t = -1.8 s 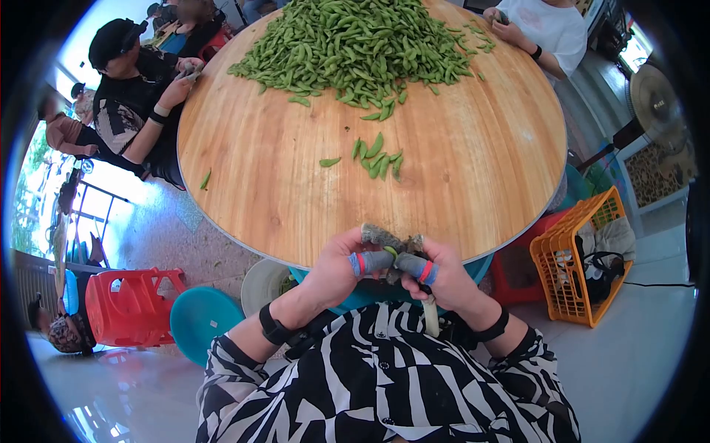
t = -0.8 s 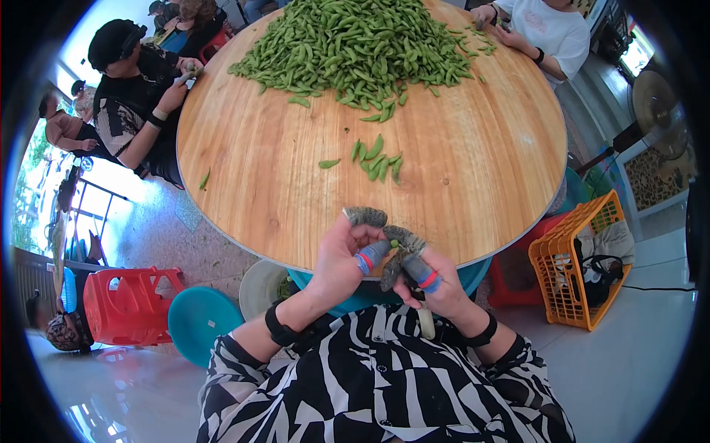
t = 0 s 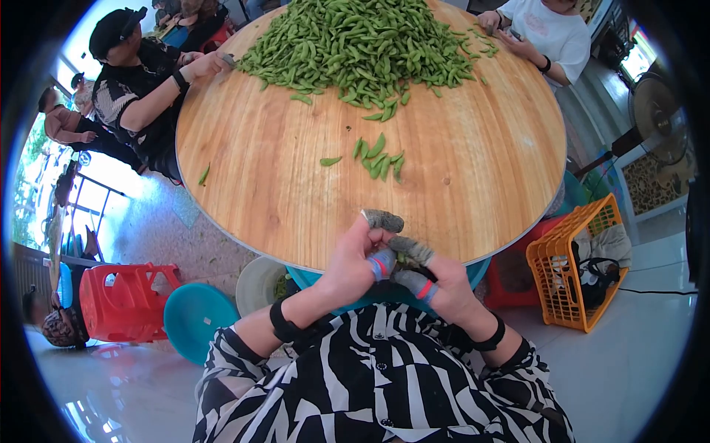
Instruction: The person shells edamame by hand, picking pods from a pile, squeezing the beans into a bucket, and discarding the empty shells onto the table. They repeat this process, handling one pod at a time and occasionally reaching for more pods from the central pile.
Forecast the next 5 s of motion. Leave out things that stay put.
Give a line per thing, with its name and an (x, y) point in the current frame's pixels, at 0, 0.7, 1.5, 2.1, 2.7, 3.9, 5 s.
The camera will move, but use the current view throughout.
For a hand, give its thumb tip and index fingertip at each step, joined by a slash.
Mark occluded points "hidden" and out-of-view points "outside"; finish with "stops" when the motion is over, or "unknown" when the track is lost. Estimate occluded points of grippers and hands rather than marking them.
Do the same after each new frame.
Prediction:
small knife with cream handle: hidden hidden (431, 312) (434, 294) (439, 293) hidden (441, 292)
green edamame pod: (401, 260) (316, 218) (233, 176) stops
green edamame pod: (331, 161) (331, 161) (367, 191) (400, 218) (403, 229) (395, 270) (233, 186)
left hand: (393, 252)/(397, 220) (387, 276)/(393, 254) (326, 175)/(320, 164) (391, 222)/(379, 196) (389, 231)/(384, 201) (381, 280)/(385, 257) (353, 154)/(347, 145)
right hand: (402, 276)/(396, 243) (407, 285)/(405, 274) (439, 242)/(411, 243) (421, 237)/(400, 215) (419, 242)/(399, 220) (405, 286)/(408, 274) (437, 232)/(416, 216)

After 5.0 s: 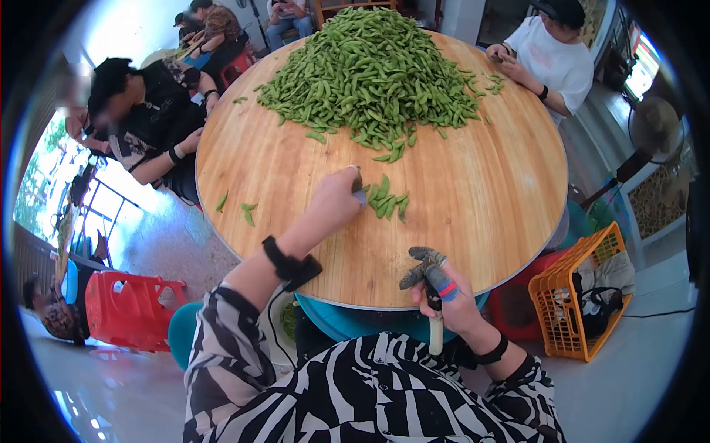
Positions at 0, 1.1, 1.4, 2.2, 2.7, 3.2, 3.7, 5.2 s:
small knife with cream handle: (436, 324) (432, 326) (434, 329) (428, 338) (437, 320) (425, 324) (415, 326) (429, 326)
green edamame pod: hidden (405, 263) (403, 264) (397, 269) (403, 275) (410, 284) hidden (344, 230)
left hand: (361, 194)/(356, 186) (390, 261)/(386, 241) (396, 275)/(398, 255) (370, 283)/(385, 269) (391, 272)/(389, 277) (397, 271)/(394, 283) (319, 222)/(314, 215) (392, 266)/(391, 246)
right hand: (434, 270)/(416, 254) (419, 275)/(403, 253) (426, 269)/(406, 258) (412, 276)/(396, 273) (409, 284)/(403, 268) (399, 295)/(403, 278) (405, 313)/(398, 302) (425, 269)/(403, 252)

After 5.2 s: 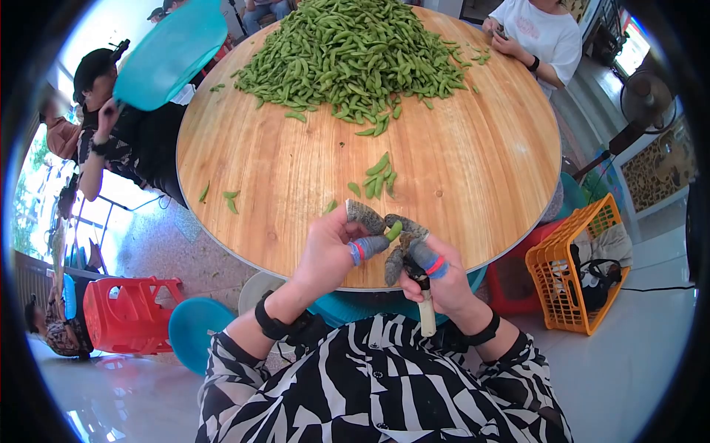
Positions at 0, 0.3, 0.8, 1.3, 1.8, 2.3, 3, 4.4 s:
green edamame pod: (394, 230) (393, 234) (393, 242) (384, 239) (388, 266) (384, 293) (337, 211) (220, 189)
green edamame pod: (355, 188) (355, 188) (355, 188) (355, 188) (355, 188) (355, 188) (355, 188) (401, 236)
left hand: (382, 244)/(380, 222) (377, 244)/(377, 227) (377, 241)/(377, 222) (382, 251)/(381, 237) (382, 272)/(386, 270) (387, 268)/(387, 284) (329, 221)/(331, 212) (389, 241)/(383, 218)
right hand: (417, 246)/(393, 229) (415, 247)/(394, 226) (414, 251)/(393, 234) (407, 247)/(388, 238) (395, 260)/(393, 238) (396, 289)/(395, 274) (407, 301)/(394, 295) (414, 257)/(398, 231)

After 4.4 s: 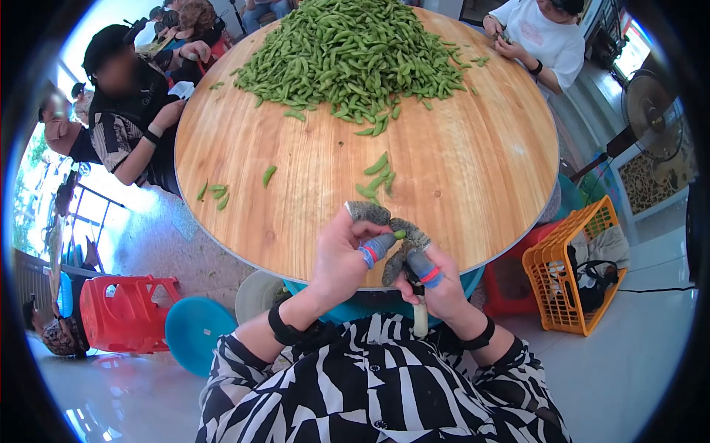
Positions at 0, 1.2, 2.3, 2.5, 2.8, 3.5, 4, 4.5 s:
green edamame pod: (399, 235) (394, 279) (261, 224) stops
green edamame pod: hidden (378, 206) (360, 202) (390, 231) (393, 232) (400, 237) (392, 239) (392, 241)
left hand: (388, 240)/(382, 217) (379, 291)/(388, 265) (355, 205)/(352, 192) (380, 238)/(376, 214) (383, 236)/(376, 210) (388, 247)/(387, 234) (381, 248)/(387, 232) (381, 251)/(388, 236)
right hand: (412, 256)/(397, 230) (400, 296)/(397, 279) (424, 245)/(402, 233) (419, 239)/(399, 224) (414, 252)/(390, 236) (420, 242)/(400, 240) (418, 242)/(398, 243) (414, 246)/(395, 243)

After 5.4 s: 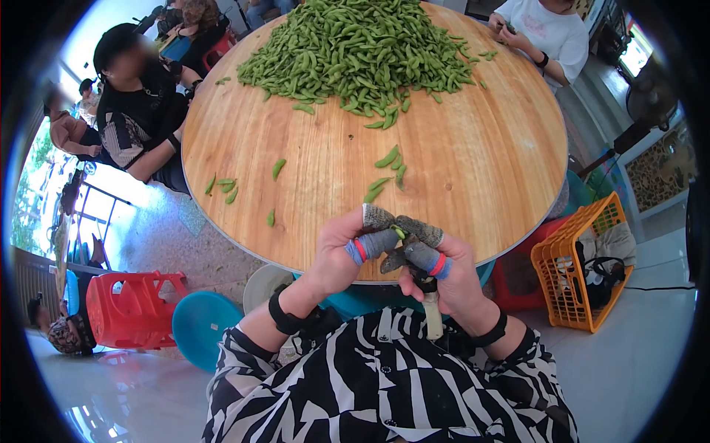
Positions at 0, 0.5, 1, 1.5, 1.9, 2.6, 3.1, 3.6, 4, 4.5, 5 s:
small knife with cream handle: (432, 309) (441, 310) (451, 310) hidden hidden (446, 300) (438, 304) (443, 308) (447, 314) (445, 311) (450, 293)
green edamame pod: (399, 233) (409, 251) (406, 280) (385, 274) (369, 270) (260, 201) stops
green edamame pod: (373, 195) (373, 195) (373, 195) (373, 195) (373, 195) (401, 200) (414, 228) (416, 243) (410, 241) (414, 242) (411, 265)
left hand: (390, 238)/(397, 235) (392, 257)/(403, 258) (397, 275)/(402, 276) (402, 271)/(407, 273) (362, 276)/(371, 257) (395, 213)/(393, 200) (405, 237)/(395, 205) (402, 245)/(398, 218) (400, 250)/(407, 231) (402, 250)/(399, 251) (398, 258)/(397, 264)
right hand: (417, 250)/(402, 228) (414, 258)/(414, 241) (414, 283)/(413, 263) (414, 278)/(412, 256) (414, 286)/(404, 265) (443, 241)/(425, 226) (432, 243)/(410, 223) (431, 249)/(409, 235) (435, 242)/(412, 233) (428, 252)/(409, 242) (409, 278)/(408, 257)

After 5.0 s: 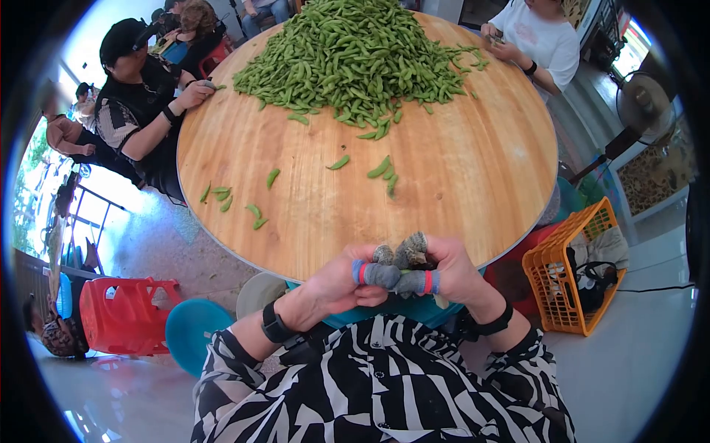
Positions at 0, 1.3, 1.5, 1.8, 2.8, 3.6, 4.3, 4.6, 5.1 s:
small knife with cream handle: (440, 299) (441, 304) (434, 305) (425, 313) (429, 318) (434, 299) (435, 312) (435, 316) (435, 324)
green edamame pod: (402, 272) (289, 222) (278, 216) stops
green edamame pod: (338, 163) (383, 204) (390, 211) (404, 234) (401, 239) (399, 258) (292, 234) (257, 226) (212, 214)
left hand: (389, 266)/(389, 271) (356, 176)/(352, 170) (381, 213)/(379, 205) (393, 238)/(386, 214) (389, 252)/(394, 232) (389, 253)/(383, 260) (381, 278)/(376, 267) (262, 209)/(263, 197) (376, 174)/(369, 163)
right hand: (400, 285)/(399, 265) (442, 248)/(420, 233) (433, 243)/(413, 226) (419, 252)/(397, 236) (416, 248)/(397, 238) (395, 268)/(396, 251) (406, 285)/(402, 275) (407, 289)/(399, 283) (433, 262)/(411, 258)

